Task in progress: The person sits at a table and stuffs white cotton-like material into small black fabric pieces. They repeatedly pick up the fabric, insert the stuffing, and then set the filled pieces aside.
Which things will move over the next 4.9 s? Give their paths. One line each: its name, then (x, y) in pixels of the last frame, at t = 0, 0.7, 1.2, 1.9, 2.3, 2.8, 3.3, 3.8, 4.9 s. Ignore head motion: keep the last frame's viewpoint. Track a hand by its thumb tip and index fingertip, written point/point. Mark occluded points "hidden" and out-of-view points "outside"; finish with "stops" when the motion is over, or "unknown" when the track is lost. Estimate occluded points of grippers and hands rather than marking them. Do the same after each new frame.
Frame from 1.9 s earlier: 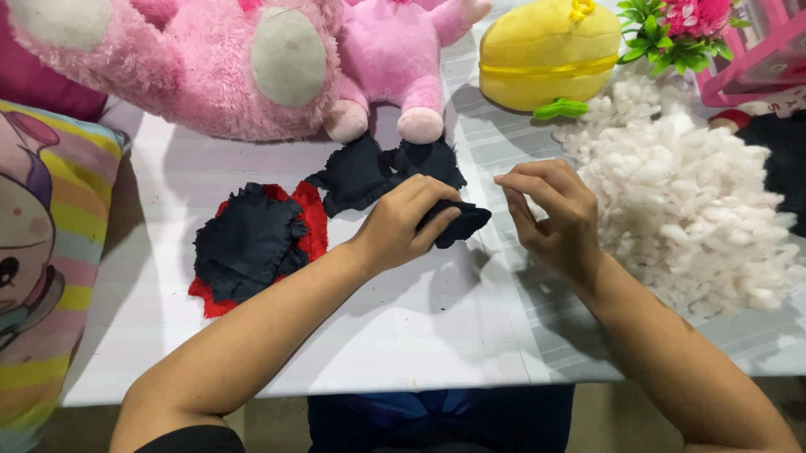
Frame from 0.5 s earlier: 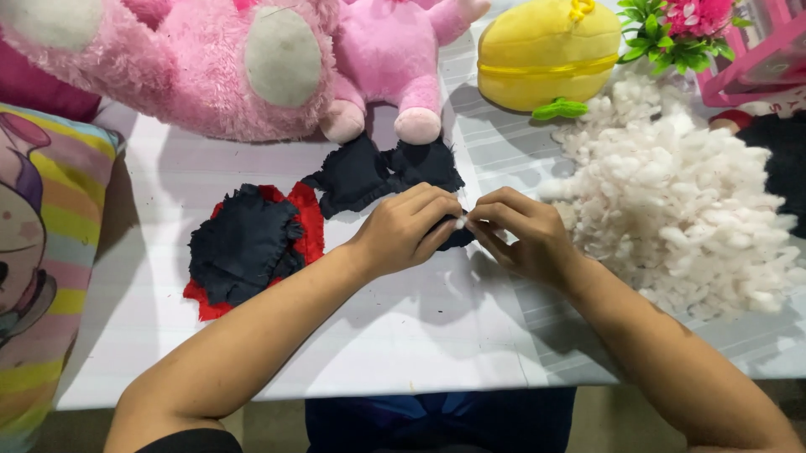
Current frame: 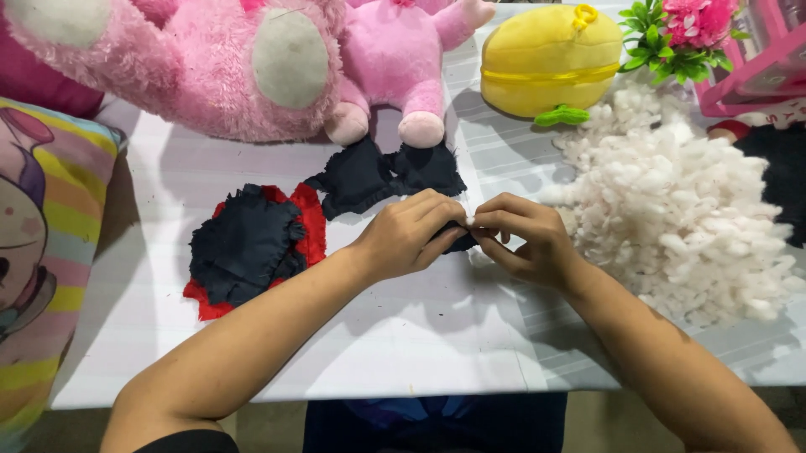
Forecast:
small black fabric piece: (456, 235) (458, 236) (466, 231) (459, 239) (465, 224) (459, 228) (460, 232) (462, 228) (449, 199)
left hand: (464, 226)/(468, 219) (463, 225)/(474, 220) (461, 222)/(471, 212) (463, 221)/(471, 219) (463, 233)/(469, 197) (456, 226)/(461, 228) (459, 232)/(457, 235) (458, 229)/(459, 230) (445, 193)/(444, 195)
right hand: (480, 229)/(470, 230) (471, 233)/(463, 226) (475, 227)/(462, 221) (474, 236)/(469, 243) (484, 232)/(468, 223) (486, 238)/(469, 218) (472, 246)/(467, 242) (469, 239)/(475, 234) (466, 269)/(470, 260)

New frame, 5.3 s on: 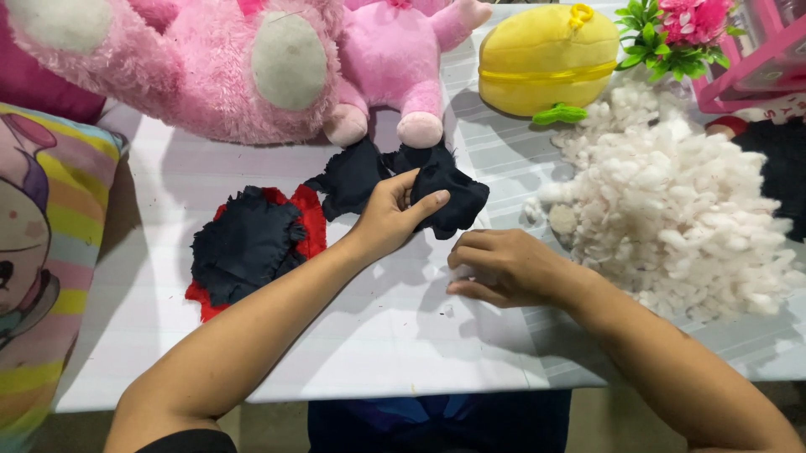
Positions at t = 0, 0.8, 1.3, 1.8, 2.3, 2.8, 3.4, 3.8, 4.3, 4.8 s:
small black fabric piece: (451, 198) (450, 197) (462, 223) (459, 222) (466, 229) (469, 234) (469, 230) (472, 227) (470, 225) (466, 223)
small white stuffing tuft: (458, 276) (480, 237) (488, 212) (478, 216) hidden hidden hidden hidden hidden hidden
left hand: (445, 192)/(444, 195) (447, 193)/(447, 192) (468, 232)/(473, 209) (466, 231)/(473, 208) (469, 238)/(476, 216) (467, 230)/(478, 215) (457, 220)/(474, 217) (460, 221)/(474, 220) (472, 230)/(468, 228) (463, 224)/(469, 222)
right hand: (451, 286)/(456, 273) (478, 236)/(475, 236) (488, 213)/(493, 202) (487, 220)/(476, 217) (481, 226)/(476, 225) (482, 226)/(477, 224) (480, 221)/(476, 224) (481, 221)/(468, 217) (476, 226)/(478, 227) (480, 221)/(476, 223)

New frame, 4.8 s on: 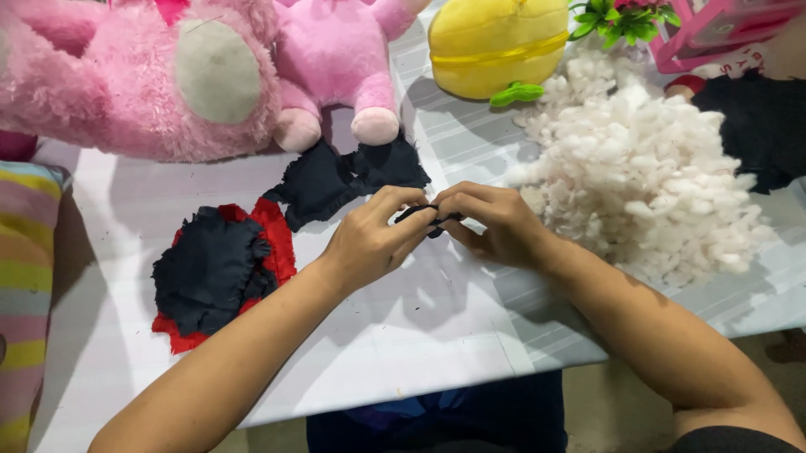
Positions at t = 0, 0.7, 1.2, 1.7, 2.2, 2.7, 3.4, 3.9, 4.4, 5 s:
small black fabric piece: (428, 219) (428, 216) (428, 230) (437, 231) (427, 207) (433, 211) (610, 306) outside (781, 219) hidden
small black fabric piece: (314, 184) (314, 184) (314, 184) (314, 184) (314, 184) (314, 184) (314, 184) (314, 184) (331, 193) (358, 194)
small black fabric piece: (388, 166) (388, 166) (388, 166) (388, 166) (388, 166) (388, 166) (414, 171) (453, 202) (422, 188) (422, 188)
left hand: (425, 221)/(431, 217) (429, 224)/(418, 191) (433, 224)/(438, 211) (430, 217)/(438, 217) (400, 291)/(398, 247) (335, 402)/(332, 394) (408, 202)/(405, 163) (424, 227)/(443, 180) (330, 217)/(331, 175) (352, 209)/(359, 183)
right hand: (443, 215)/(438, 218) (438, 216)/(431, 204) (440, 218)/(438, 214) (440, 227)/(441, 213) (448, 197)/(443, 178) (457, 201)/(457, 195) (643, 316)/(649, 304) outside (746, 289)/(753, 241) (445, 207)/(494, 236)

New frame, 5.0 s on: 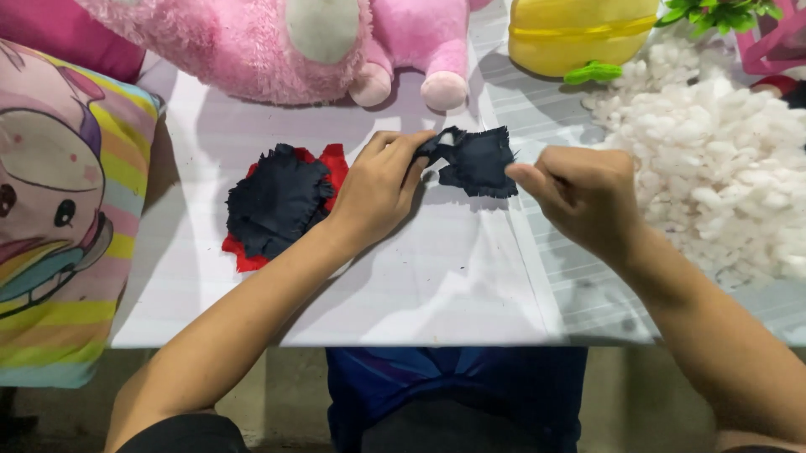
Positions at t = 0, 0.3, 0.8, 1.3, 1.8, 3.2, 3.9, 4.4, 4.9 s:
small black fabric piece: (428, 147) (464, 156) (471, 163) (473, 162) (473, 169) (479, 175) (468, 182) (471, 190) (467, 183)
small white stuffing tuft: hidden hidden hidden (500, 156) (498, 161) (495, 168) (489, 173) stops
left hand: (421, 160)/(433, 135) (449, 147)/(461, 134) (482, 165)/(479, 138) (481, 173)/(483, 138) (476, 171)/(486, 143) (487, 184)/(498, 161) (489, 179)/(492, 160) (488, 177)/(492, 163) (482, 167)/(478, 165)
right hand: (518, 163)/(559, 200) (496, 152)/(518, 142) (492, 169)/(505, 169) (511, 162)/(498, 157) (500, 166)/(490, 158) (495, 176)/(492, 167) (495, 179)/(492, 176) (488, 182)/(480, 179) (472, 204)/(477, 170)

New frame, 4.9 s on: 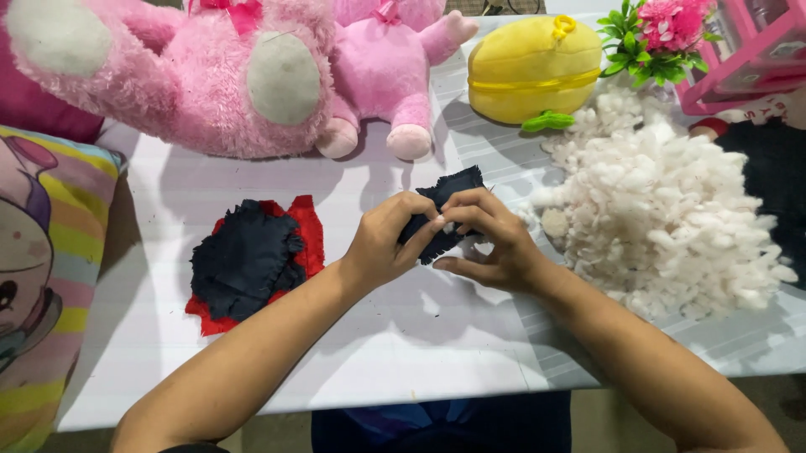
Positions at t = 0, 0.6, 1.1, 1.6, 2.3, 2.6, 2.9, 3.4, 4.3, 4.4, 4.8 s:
small black fabric piece: (431, 235) (442, 242) (439, 233) (455, 232) (445, 239) (449, 243) (435, 227) (490, 279) outside outside outside
small black fabric piece: (456, 187) (456, 187) (456, 187) (456, 187) (456, 187) (456, 187) (456, 187) (456, 187) (476, 217) (468, 232) (400, 235)
left hand: (443, 221)/(440, 219) (448, 233)/(448, 224) (446, 227)/(448, 217) (445, 229)/(450, 218) (449, 237)/(449, 230) (442, 231)/(452, 230) (447, 222)/(450, 194) (516, 272)/(512, 255) (448, 233)/(449, 223) (439, 246)/(436, 238) (365, 226)/(368, 244)
right hand: (438, 255)/(439, 222) (462, 231)/(458, 208) (468, 221)/(458, 212) (456, 232)/(448, 218) (457, 236)/(448, 229) (450, 241)/(456, 242) (451, 232)/(454, 218) (514, 283)/(515, 267) outside (794, 310)/outside (568, 345)/(546, 301)

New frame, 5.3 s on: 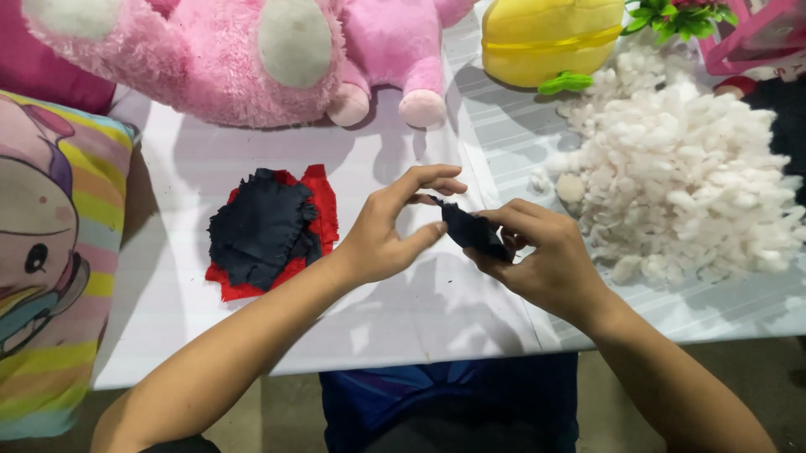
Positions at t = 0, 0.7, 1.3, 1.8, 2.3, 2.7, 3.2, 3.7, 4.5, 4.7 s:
small black fabric piece: (474, 232) (580, 265) outside outside hidden hidden hidden hidden hidden hidden
small black fabric piece: (259, 226) (259, 226) (259, 226) (259, 226) (260, 223) (273, 212) (293, 192) (462, 203) (476, 169) (482, 174)
left hand: (449, 225)/(460, 171) (555, 267)/(569, 252) (372, 232)/(366, 219) (327, 254)/(315, 220) (296, 266)/(284, 232) (290, 247)/(291, 228) (276, 211)/(295, 197) (473, 179)/(468, 175) (464, 165)/(469, 161) (469, 170)/(472, 168)
right hand: (473, 249)/(475, 223) (586, 266)/(583, 256) outside outside (615, 269)/(625, 234) (505, 245)/(492, 207) (484, 223)/(483, 209) (505, 171)/(516, 145) (506, 169)/(529, 173) (490, 191)/(495, 201)

